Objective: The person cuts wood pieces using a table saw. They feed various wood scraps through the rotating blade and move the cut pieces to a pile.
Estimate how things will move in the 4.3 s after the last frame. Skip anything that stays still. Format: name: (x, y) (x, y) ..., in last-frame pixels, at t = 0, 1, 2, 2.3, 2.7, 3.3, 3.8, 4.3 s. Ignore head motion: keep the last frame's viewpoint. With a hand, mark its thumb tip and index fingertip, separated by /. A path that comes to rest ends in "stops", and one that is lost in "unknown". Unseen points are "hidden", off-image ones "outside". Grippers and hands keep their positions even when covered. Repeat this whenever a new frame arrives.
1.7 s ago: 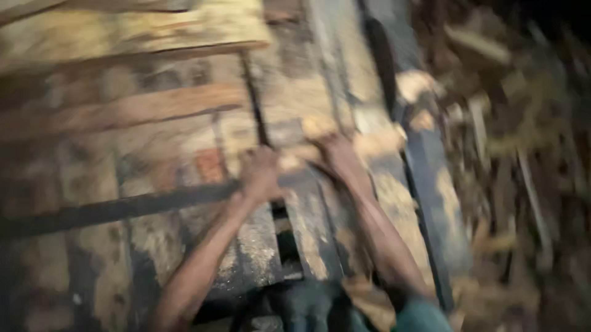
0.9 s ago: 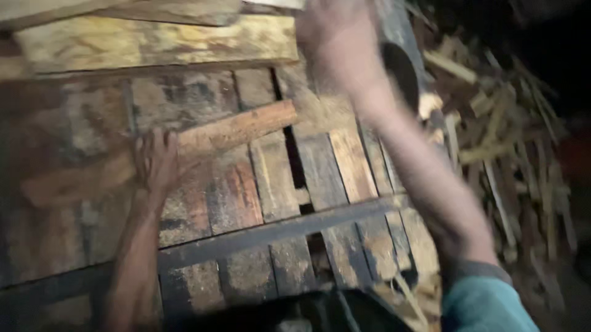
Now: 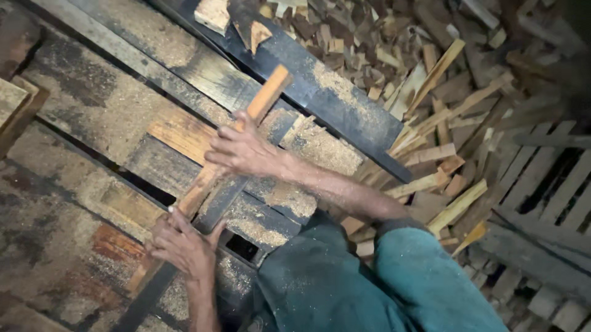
reddish-brown wood plank: (209, 177) (234, 149) (198, 131) (239, 168) (216, 181) (183, 233) (189, 225) (179, 216)
slatted sliding saw table with metal fence: (115, 244) (141, 237) (103, 195) (165, 267) (104, 289) (110, 292) (115, 293) (126, 290)
left hand: (223, 223)/(169, 206) (211, 189)/(190, 188) (214, 166)/(156, 149) (253, 196)/(221, 196) (217, 168)/(196, 175) (236, 218)/(190, 229) (223, 220)/(170, 224) (216, 230)/(170, 218)
right hand: (217, 171)/(210, 154) (216, 160)/(225, 145) (186, 144)/(181, 127) (235, 190)/(229, 172) (276, 156)/(271, 128) (203, 201)/(188, 192) (205, 215)/(196, 195) (203, 200)/(186, 181)

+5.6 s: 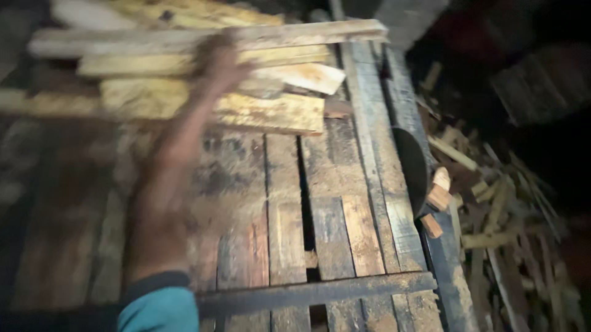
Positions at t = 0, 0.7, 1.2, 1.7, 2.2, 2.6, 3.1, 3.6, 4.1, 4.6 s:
long pale wood plank: (212, 39) (198, 126) (312, 253) (331, 261) (327, 227) (311, 253) (356, 204) (309, 190) (278, 224) (273, 232)
slatted sliding saw table with metal fence: (251, 244) (251, 244) (251, 244) (261, 232) (277, 199) (272, 229) (210, 245) (210, 245) (210, 245) (220, 219)
left hand: (255, 67)/(233, 33) (218, 135)/(198, 108) (281, 275)/(277, 239) (287, 294)/(281, 252) (299, 260)/(294, 212) (309, 288)/(300, 235) (381, 215)/(366, 204) (315, 241)/(307, 237) (245, 266)/(228, 215) (231, 249)/(222, 225)
right hand: (492, 284)/(516, 285) (463, 296)/(472, 305) (352, 260)/(366, 235) (360, 267)/(368, 252) (360, 231)/(368, 212) (352, 241)/(359, 223) (395, 194)/(404, 185) (330, 203)/(345, 198) (305, 222)/(315, 212) (296, 234)/(308, 219)

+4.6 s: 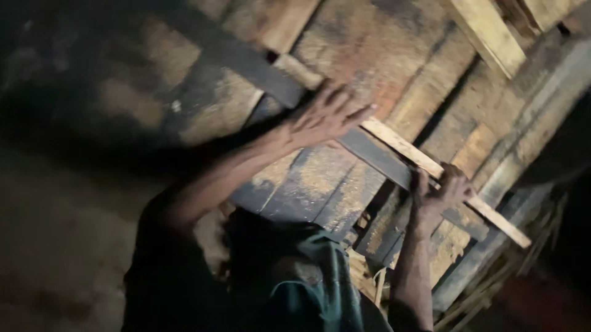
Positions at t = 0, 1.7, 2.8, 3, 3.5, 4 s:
narrow yellow wood plank: (478, 26) (442, 51) (528, 273) (523, 263) (517, 260) (494, 264)
slatted sliding saw table with metal fence: (383, 94) (367, 136) (367, 136) (379, 124) (396, 121) (395, 139)
left hand: (347, 130)/(372, 102) (392, 77)/(412, 34) (398, 222)/(432, 181) (392, 209)/(423, 173) (418, 212)/(447, 175) (448, 208)/(451, 188)
right hand: (417, 169)/(441, 166) outside (436, 218)/(460, 214) (446, 217)/(464, 213) (460, 209)/(478, 201) (498, 278)/(503, 272)

